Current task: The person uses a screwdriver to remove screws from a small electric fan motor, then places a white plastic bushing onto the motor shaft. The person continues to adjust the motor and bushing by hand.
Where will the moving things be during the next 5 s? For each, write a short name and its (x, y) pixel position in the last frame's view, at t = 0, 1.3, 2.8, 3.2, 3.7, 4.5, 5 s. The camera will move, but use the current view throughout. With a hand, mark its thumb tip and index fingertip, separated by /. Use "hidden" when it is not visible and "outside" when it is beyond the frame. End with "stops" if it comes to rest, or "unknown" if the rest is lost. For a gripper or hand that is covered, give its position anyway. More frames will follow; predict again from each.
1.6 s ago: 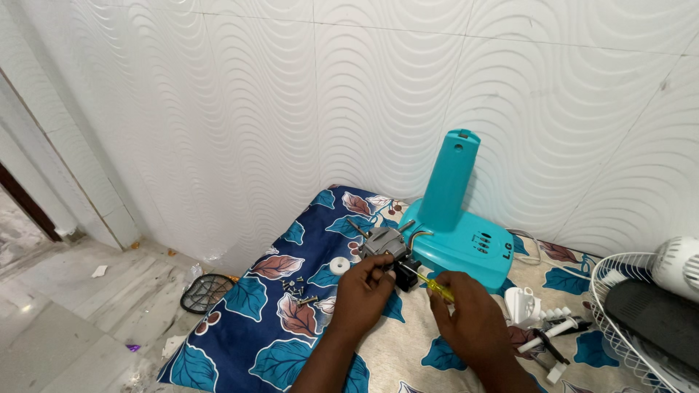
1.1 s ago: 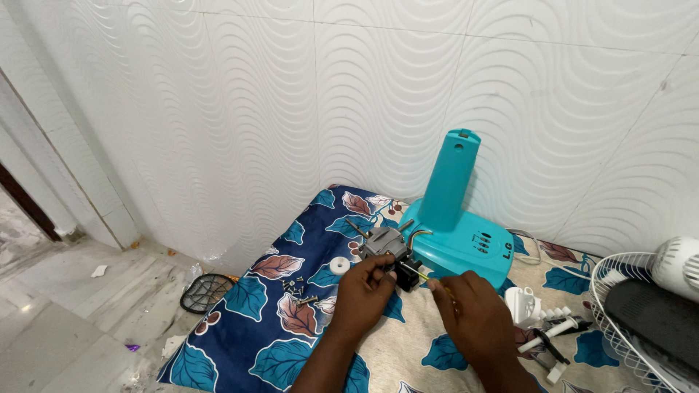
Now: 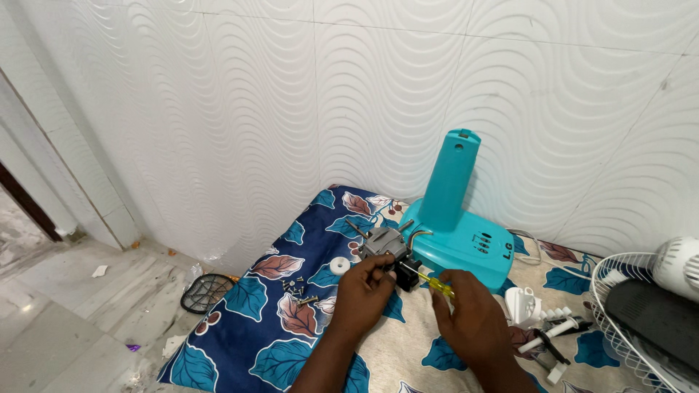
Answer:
yellow-handled screwdriver: (431, 283) (429, 280) (430, 280) (428, 282) (429, 285) (430, 285) (436, 269)
left hand: (394, 278)/(394, 260) (394, 279)/(394, 261) (391, 277)/(393, 259) (392, 277)/(393, 259) (392, 277)/(393, 260) (395, 277)/(394, 260) (384, 273)/(361, 250)
right hand: (434, 292)/(443, 280) (431, 289)/(439, 281) (432, 290)/(441, 278) (426, 291)/(437, 282) (424, 293)/(436, 285) (424, 286)/(430, 288) (442, 277)/(441, 288)

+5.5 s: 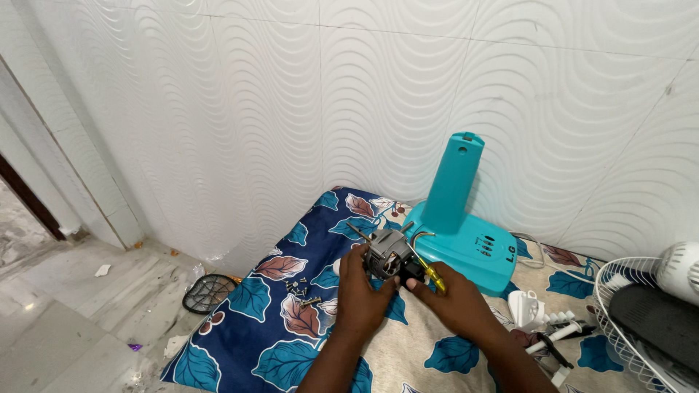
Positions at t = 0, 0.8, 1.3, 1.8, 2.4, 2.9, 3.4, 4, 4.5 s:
yellow-handled screwdriver: (429, 271) (435, 269) (450, 265) (440, 268) (434, 269) (442, 264) (440, 268) (438, 267) (448, 261)
grey and black fan motor: (393, 255) (407, 264) (417, 254) (413, 258) (406, 262) stops
left hand: (398, 281)/(368, 244) (398, 277)/(394, 242) (396, 279)/(388, 240) (399, 283)/(390, 243) (393, 274)/(379, 245) (391, 273)/(382, 244) (390, 280)/(384, 247) stops
right hand: (407, 283)/(422, 270) (424, 278)/(424, 280) (436, 271)/(433, 285) (431, 279)/(424, 294) (425, 278)/(427, 298) (431, 269)/(428, 287) (411, 281)/(429, 295) (414, 276)/(430, 296) (424, 270)/(428, 278)

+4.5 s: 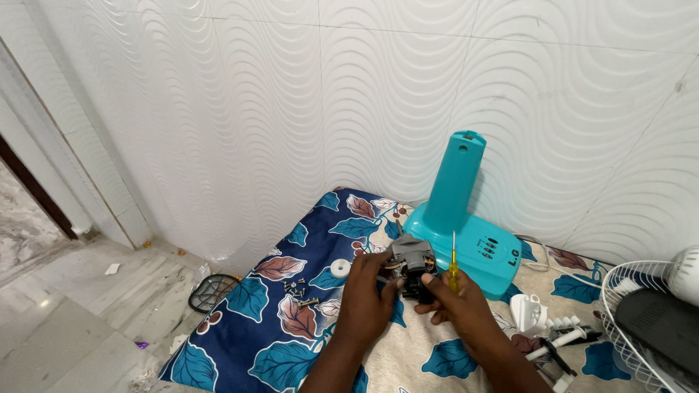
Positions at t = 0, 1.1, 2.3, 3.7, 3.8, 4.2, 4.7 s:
left hand: (399, 281)/(389, 251) (357, 263)/(349, 239) (280, 255)/(283, 246) (286, 279)/(302, 269) (283, 276)/(301, 266) (278, 269)/(289, 261) (288, 276)/(288, 268)

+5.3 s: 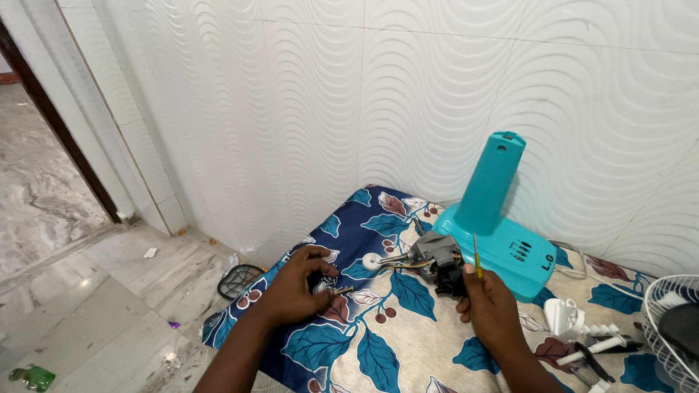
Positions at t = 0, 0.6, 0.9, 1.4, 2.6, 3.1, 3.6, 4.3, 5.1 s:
left hand: (329, 297)/(334, 275) (337, 304)/(352, 285) (337, 298)/(350, 275) (332, 293)/(338, 268) (299, 261)/(314, 255) (313, 272)/(318, 266) (310, 268)/(312, 266) (313, 270)/(313, 266) (419, 268)/(421, 264)
right hand: (467, 266)/(461, 287) (467, 266)/(462, 290) (467, 267)/(460, 287) (467, 266)/(462, 289) (467, 266)/(462, 290) (468, 266)/(462, 290) (467, 265)/(461, 288) (466, 264)/(460, 287) (467, 268)/(466, 274)

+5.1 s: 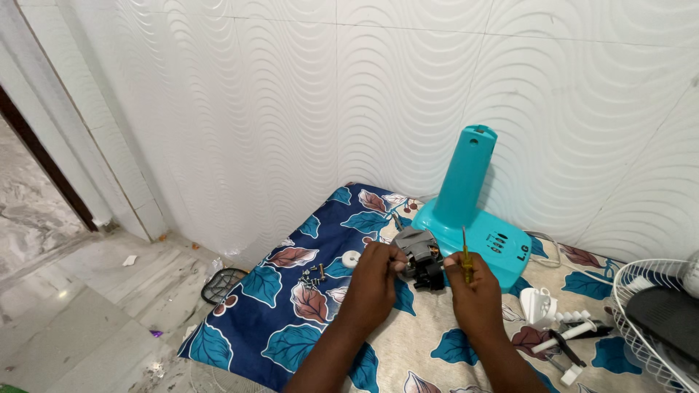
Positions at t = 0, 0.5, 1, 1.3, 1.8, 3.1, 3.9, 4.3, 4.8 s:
yellow-handled screwdriver: (466, 259) (446, 276) (448, 268) (446, 265) (438, 264) (449, 259) (444, 259) (454, 260) (455, 261)
small metal screw: (400, 260) (417, 272) (410, 263) (417, 264) (422, 262) hidden hidden hidden (428, 264)
left hand: (399, 263)/(401, 259) (409, 271)/(412, 268) (413, 270)/(409, 255) (419, 277)/(411, 258) (419, 279)/(416, 259) (420, 282)/(416, 262) stops
right hand: (448, 261)/(447, 267) (421, 281)/(424, 267) (425, 278)/(431, 270) (424, 275)/(429, 266) (424, 272)/(430, 259) (427, 272)/(438, 260) (426, 270)/(430, 259) (429, 266)/(452, 259) (451, 254)/(449, 259)

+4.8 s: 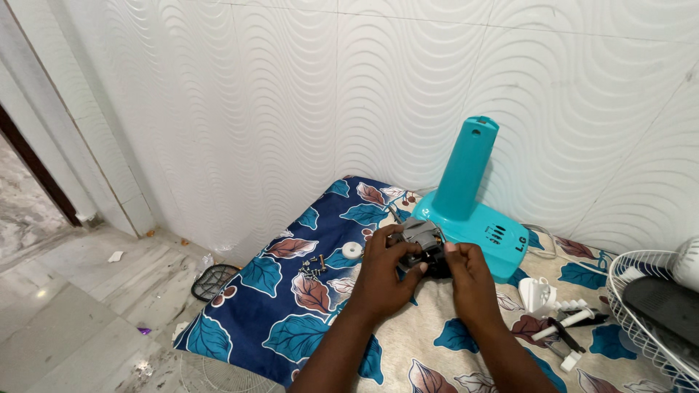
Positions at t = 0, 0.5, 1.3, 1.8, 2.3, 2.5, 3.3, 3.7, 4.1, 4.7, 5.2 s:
yellow-handled screwdriver: (453, 252) (454, 254) (461, 291) (456, 289) (452, 289) (452, 287) (448, 280) (453, 287) stops
right hand: (449, 245)/(446, 251) (456, 268)/(452, 265) (455, 299)/(466, 287) (451, 295)/(460, 287) (448, 300)/(456, 286) (450, 298)/(459, 285) (450, 303)/(452, 282) (449, 299)/(464, 288) (452, 295)/(469, 286) (452, 293)/(475, 300) (455, 293)/(477, 301)

